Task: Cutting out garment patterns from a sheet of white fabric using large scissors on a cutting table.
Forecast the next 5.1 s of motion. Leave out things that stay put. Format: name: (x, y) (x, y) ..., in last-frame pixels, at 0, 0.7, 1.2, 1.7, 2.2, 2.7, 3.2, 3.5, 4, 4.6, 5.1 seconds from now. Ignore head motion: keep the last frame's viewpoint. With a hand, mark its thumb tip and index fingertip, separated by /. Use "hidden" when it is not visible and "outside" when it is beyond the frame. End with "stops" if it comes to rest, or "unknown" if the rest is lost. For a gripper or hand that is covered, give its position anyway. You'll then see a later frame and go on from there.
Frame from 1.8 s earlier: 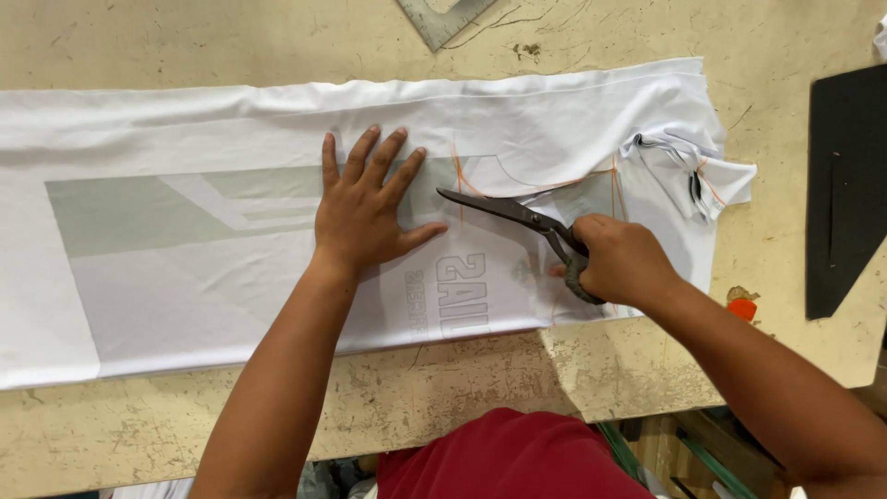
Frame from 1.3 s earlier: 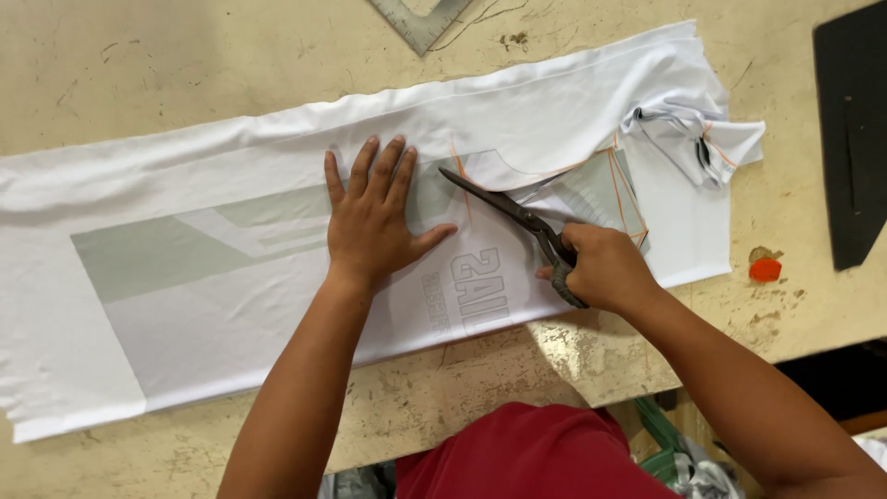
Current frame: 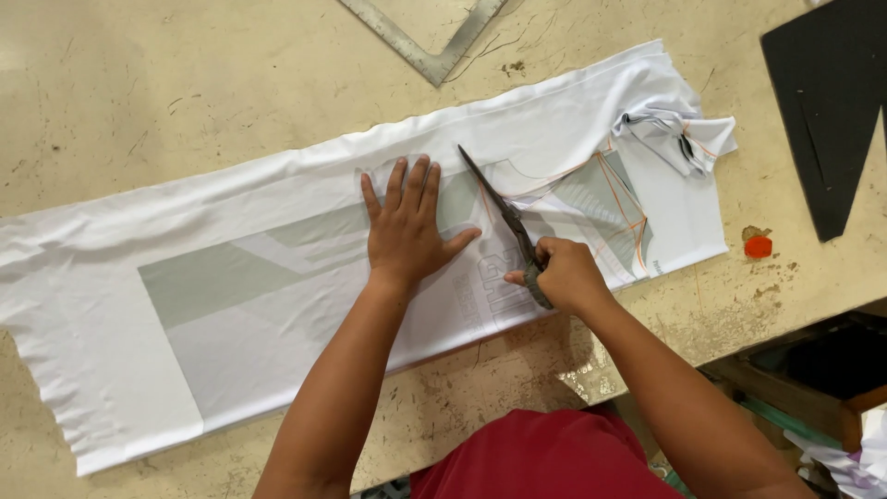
large black scissors: (511, 220) (545, 223) (555, 179) (556, 155) (551, 147) (538, 147) (527, 153) (525, 152) (471, 171) (448, 178) (417, 194)
left hand: (479, 232)/(435, 168) (466, 230)/(440, 218) (472, 264)/(460, 248) (373, 309)/(333, 320) (368, 342)/(309, 354) stops
right hand: (507, 280)/(542, 275) (548, 263)/(573, 255) (569, 212)/(590, 198) (586, 180)/(601, 162) (601, 163)/(605, 148) (591, 162)/(599, 138) (577, 171)/(583, 146) (580, 175)/(580, 156) (526, 194)/(529, 173) (494, 202)/(501, 182) (469, 214)/(472, 193)

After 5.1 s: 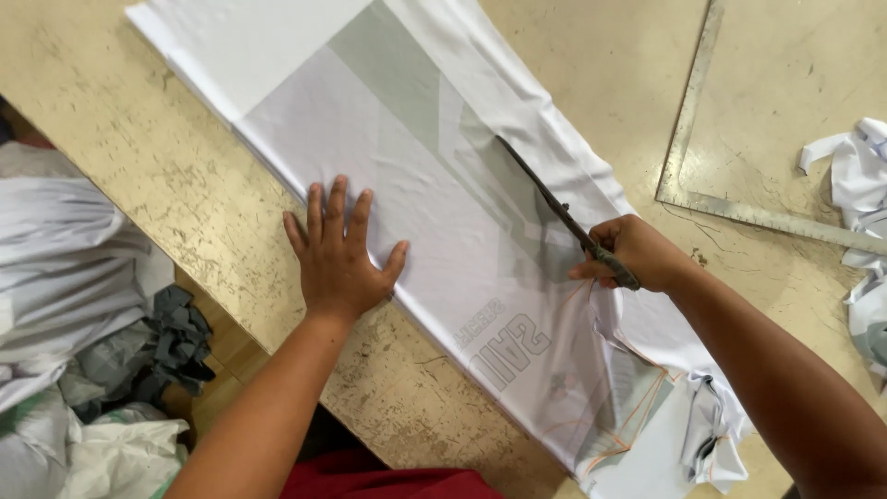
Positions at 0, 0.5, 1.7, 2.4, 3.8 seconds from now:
large black scissors: (565, 219) (529, 162) (460, 88) (440, 61) (279, 291)
left hand: (404, 240)/(370, 190) (403, 242)/(369, 189) (402, 243)/(365, 189) (403, 245)/(366, 194) (166, 134)/(146, 83)
right hand: (573, 275)/(592, 269) (537, 220)/(556, 218) (471, 141)/(495, 147) (444, 112)/(470, 114) (230, 342)/(255, 351)

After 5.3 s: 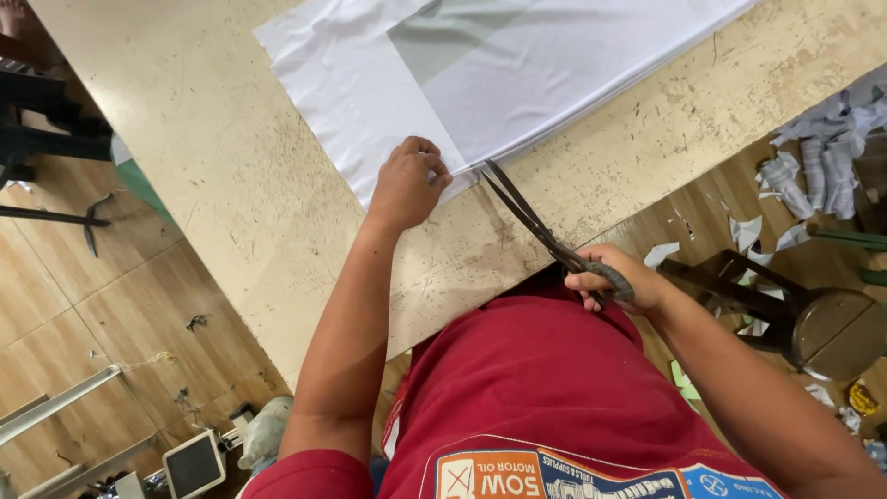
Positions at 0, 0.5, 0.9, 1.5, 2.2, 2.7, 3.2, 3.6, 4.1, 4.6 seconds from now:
large black scissors: (550, 243) (547, 244) (528, 236) (508, 217) (501, 209) (492, 195) (477, 175) (458, 146) (441, 112) (440, 109)
right hand: (563, 281)/(572, 283) (564, 284)/(570, 285) (540, 274)/(550, 276) (504, 262)/(522, 264) (494, 260)/(515, 259) (488, 244)/(508, 248) (474, 227)/(494, 228) (454, 194)/(474, 194) (439, 151)/(460, 163) (436, 146)/(459, 154)

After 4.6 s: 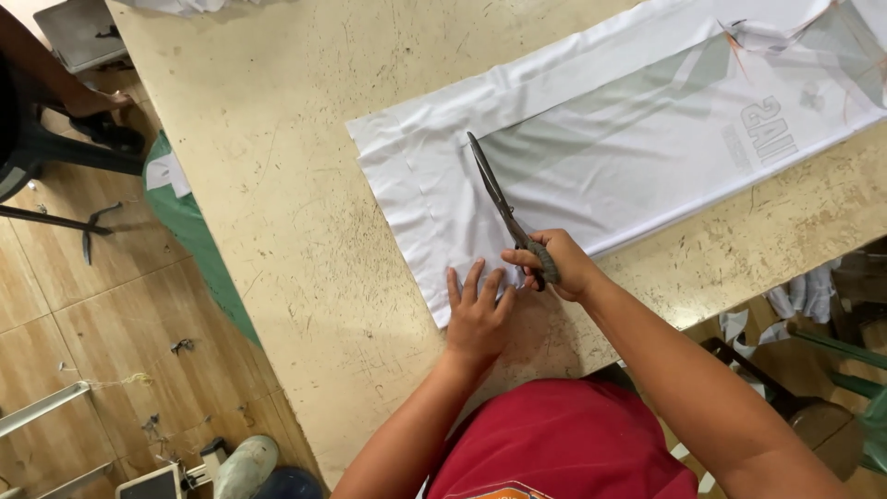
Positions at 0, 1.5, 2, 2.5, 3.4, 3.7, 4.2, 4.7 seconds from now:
large black scissors: (509, 219) (691, 303) outside outside outside outside outside outside
white fabric offcut: (423, 187) (553, 18) (549, 88) (567, 72) outside outside outside outside
left hand: (510, 290)/(511, 288) outside (594, 113)/(530, 71) (594, 76)/(566, 51) outside outside outside outside
right hand: (500, 252)/(520, 261) (673, 347)/(665, 347) (864, 299)/(853, 302) (873, 213)/(856, 228) outside outside outside outside

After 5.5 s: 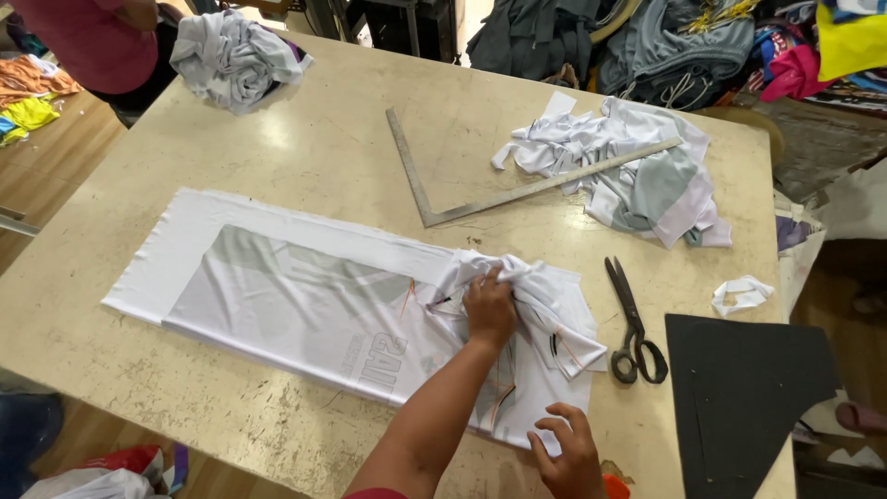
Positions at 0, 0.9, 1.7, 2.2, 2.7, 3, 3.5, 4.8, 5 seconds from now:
white fabric offcut: (520, 298) outside outside outside hidden hidden hidden hidden hidden
left hand: (506, 290)/(510, 284) outside unknown
right hand: (534, 432)/(541, 426) outside/(526, 465) outside outside (618, 480)/(625, 475) (559, 327)/(558, 321) (510, 329)/(524, 331) (518, 336)/(528, 321) (520, 334)/(532, 324)

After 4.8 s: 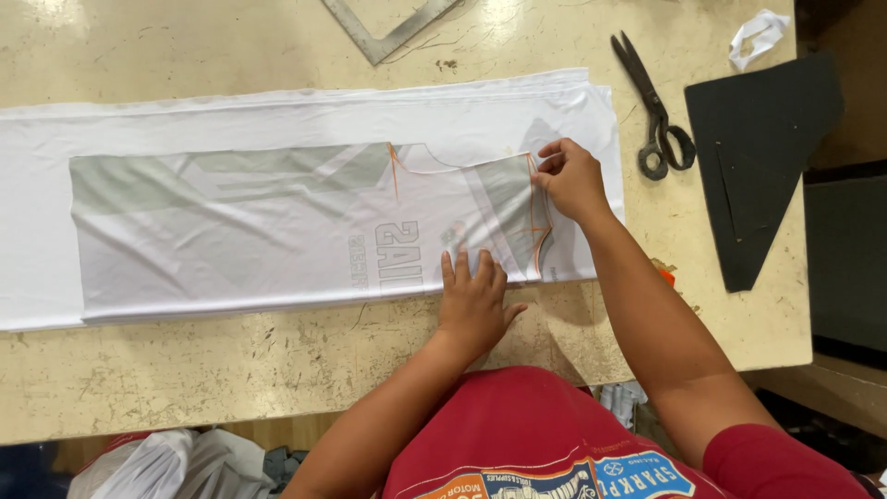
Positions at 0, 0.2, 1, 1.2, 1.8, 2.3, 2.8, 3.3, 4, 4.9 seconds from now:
orange tailor's chalk: (667, 277) (667, 277) (667, 277) (667, 277) (667, 277) (667, 277) (667, 277) (649, 275) (553, 277) (581, 230)
left hand: (527, 309)/(496, 266) (505, 270)/(487, 254) (494, 246)/(469, 190) (502, 273)/(498, 254) (504, 275)/(499, 271) (523, 292)/(526, 287) (522, 286)/(529, 283) (537, 284)/(532, 284) (537, 292)/(538, 286) (539, 294)/(543, 280)
right hand: (534, 178)/(542, 157) (537, 175)/(549, 159) (543, 285)/(575, 228) (542, 285)/(549, 273) (537, 275)/(538, 268) (635, 289)/(646, 279) (652, 280)/(669, 266) (635, 274)/(645, 263) (555, 276)/(555, 264) (576, 232)/(595, 229)

